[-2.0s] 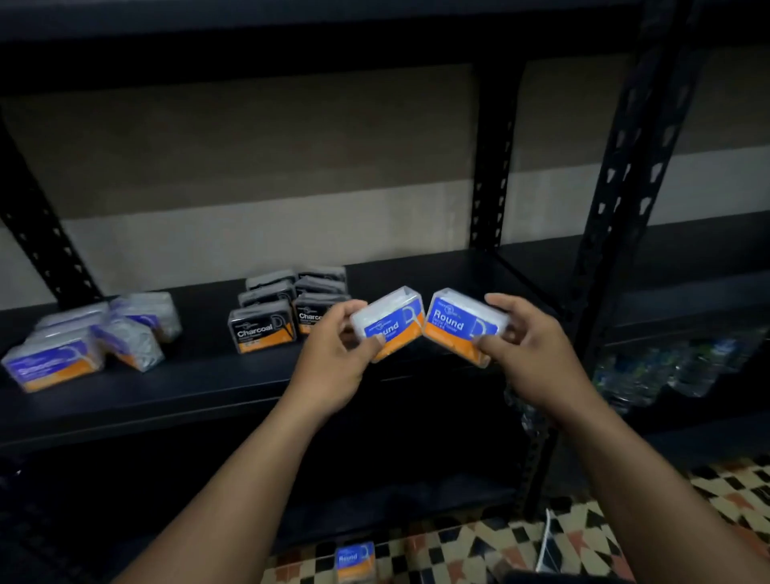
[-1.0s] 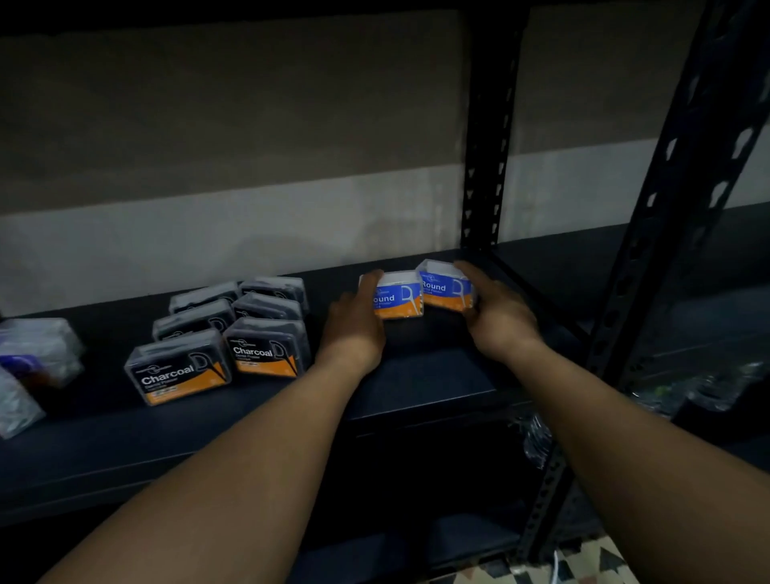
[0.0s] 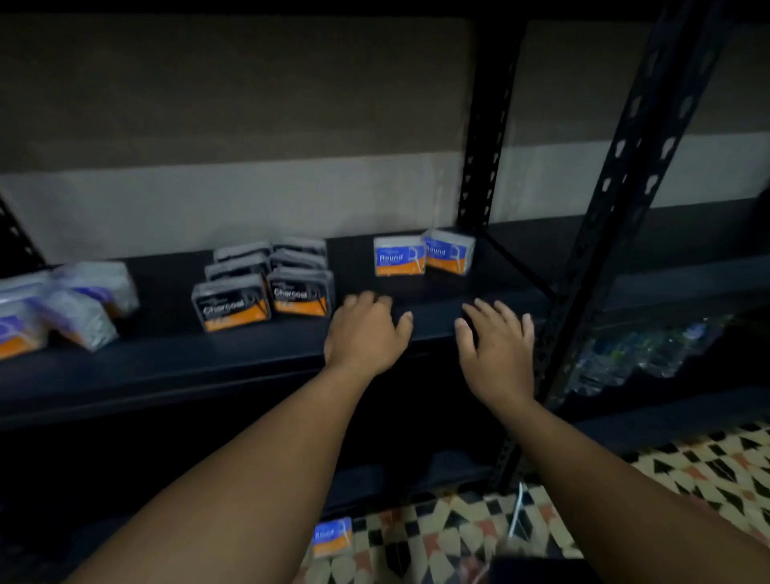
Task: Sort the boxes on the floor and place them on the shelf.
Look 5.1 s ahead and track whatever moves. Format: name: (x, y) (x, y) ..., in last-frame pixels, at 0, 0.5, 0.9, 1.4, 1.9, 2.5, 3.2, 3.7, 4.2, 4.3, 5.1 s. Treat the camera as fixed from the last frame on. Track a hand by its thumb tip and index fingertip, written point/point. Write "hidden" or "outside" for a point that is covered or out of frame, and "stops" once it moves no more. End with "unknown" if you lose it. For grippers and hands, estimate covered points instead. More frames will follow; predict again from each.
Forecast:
blue and orange Round floss box: (332, 536) (332, 536) (332, 536) (332, 536) (338, 534) (341, 560) outside outside outside (345, 551) (402, 298)
blue and orange Round floss box: hidden outside outside outside outside outside outside outside outside (396, 554) (482, 301)
left hand: (406, 311)/(387, 308) (344, 494)/(343, 480) (336, 549)/(332, 537) (337, 573)/(328, 554) (335, 563)/(328, 517) outside/(321, 539) outside/(353, 583) outside outside/(352, 577) outside/(349, 529) (395, 329)/(403, 275)
right hand: (462, 322)/(467, 306) (392, 494)/(395, 477) (392, 556)/(394, 534) outside outside outside outside outside outside (390, 560)/(406, 543) (476, 303)/(502, 289)

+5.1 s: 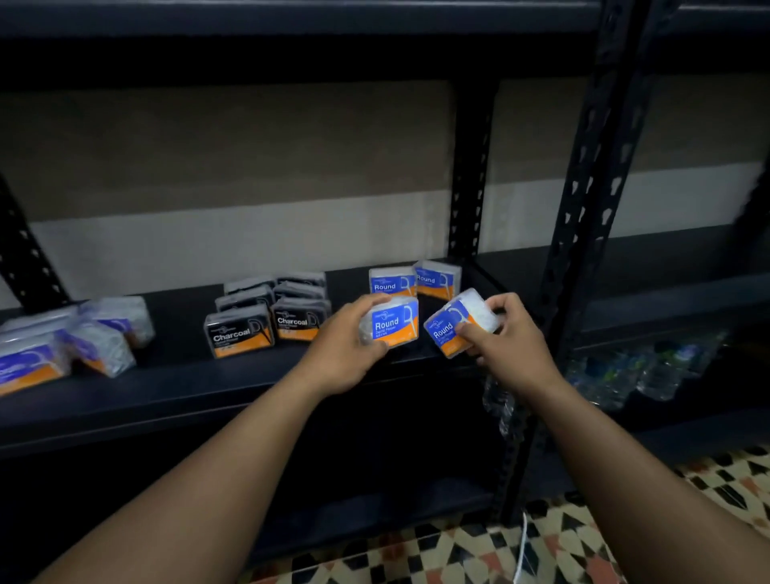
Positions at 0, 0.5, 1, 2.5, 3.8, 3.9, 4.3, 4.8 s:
blue and orange Round floss box: (391, 323) (400, 309) (400, 306) (398, 291) stops
blue and orange Round floss box: (461, 323) (452, 304) (449, 302) (451, 283) stops
left hand: (385, 350)/(392, 302) (390, 324)/(388, 284) (392, 321)/(378, 278) (374, 525)/(373, 498) outside outside outside outside
right hand: (457, 325)/(480, 313) (456, 312)/(480, 309) (463, 319)/(475, 299) (442, 504)/(440, 472) outside outside outside outside

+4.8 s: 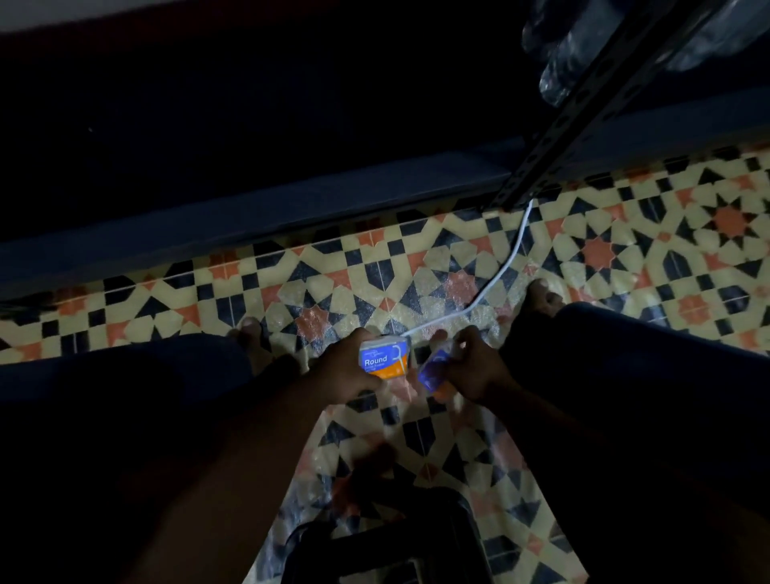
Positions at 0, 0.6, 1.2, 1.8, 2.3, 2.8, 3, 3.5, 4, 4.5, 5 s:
blue and orange Round floss box: (385, 358) (347, 125) hidden hidden outside outside outside outside outside outside outside
blue and orange Round floss box: (437, 371) (556, 148) hidden outside outside outside outside outside hidden hidden hidden
left hand: (383, 392)/(377, 349) (350, 192)/(333, 101) unknown
right hand: (428, 375)/(451, 354) (531, 169)/(569, 113) unknown

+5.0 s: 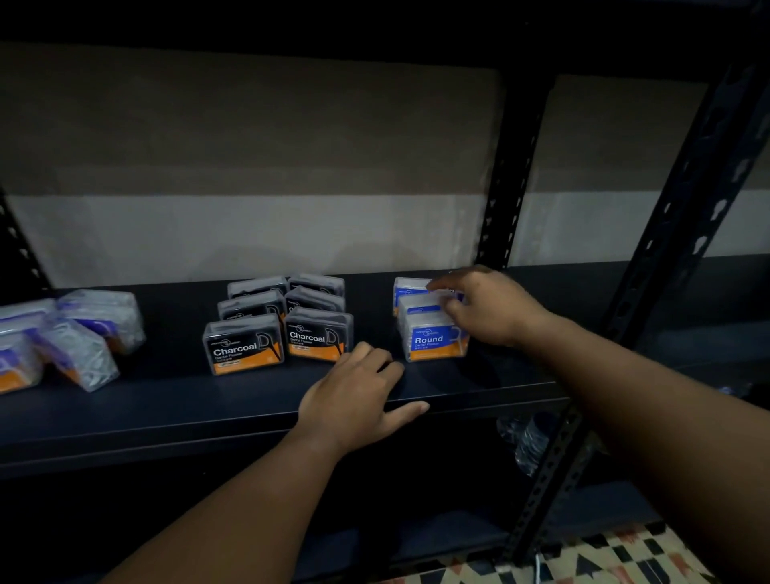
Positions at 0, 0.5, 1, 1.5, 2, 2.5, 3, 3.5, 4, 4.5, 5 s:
right hand: (442, 297)/(427, 282) (432, 331)/(415, 293) (429, 332)/(418, 295) (427, 331)/(420, 294) (495, 297)/(482, 284) (509, 313)/(488, 294) (500, 319)/(489, 303) (495, 320)/(485, 307) (491, 320)/(484, 308) (482, 285)/(474, 281) (485, 288)/(474, 289)

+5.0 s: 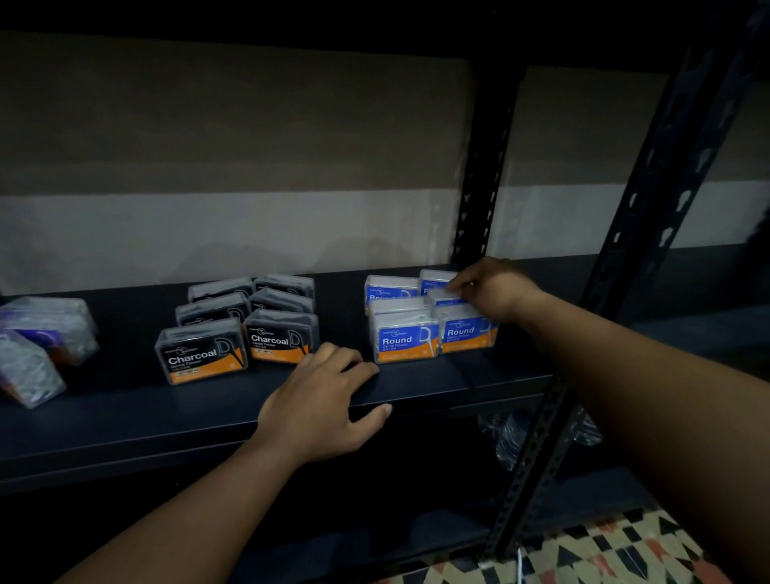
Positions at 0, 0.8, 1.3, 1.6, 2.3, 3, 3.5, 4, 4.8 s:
right hand: (457, 285)/(446, 286) (465, 291)/(446, 291) (453, 271)/(442, 268) (445, 274)/(431, 268) (459, 277)/(434, 280) (395, 271)/(388, 264) (397, 278)/(379, 281) (397, 282)/(381, 284) (426, 309)/(426, 264)

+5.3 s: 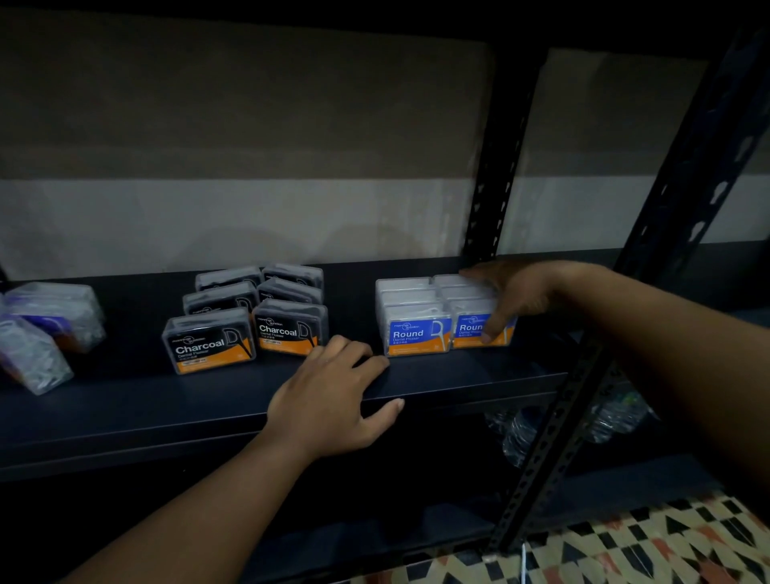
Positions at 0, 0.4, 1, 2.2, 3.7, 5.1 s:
blue and orange Round floss box: (481, 325) (481, 325) (481, 334) (498, 315) (498, 315) hidden
black and orange Charcoal floss box: (290, 328) (290, 328) (290, 328) (290, 328) (294, 339) (303, 338)
left hand: (402, 399)/(387, 358) (402, 399)/(386, 359) (404, 399)/(386, 358) (303, 429)/(292, 394) (224, 425)/(223, 401) (228, 424)/(226, 399)
right hand: (486, 342)/(464, 278) (487, 342)/(464, 274) (441, 338)/(439, 269) (311, 335)/(317, 307) (303, 330)/(292, 320) (295, 290)/(298, 283)

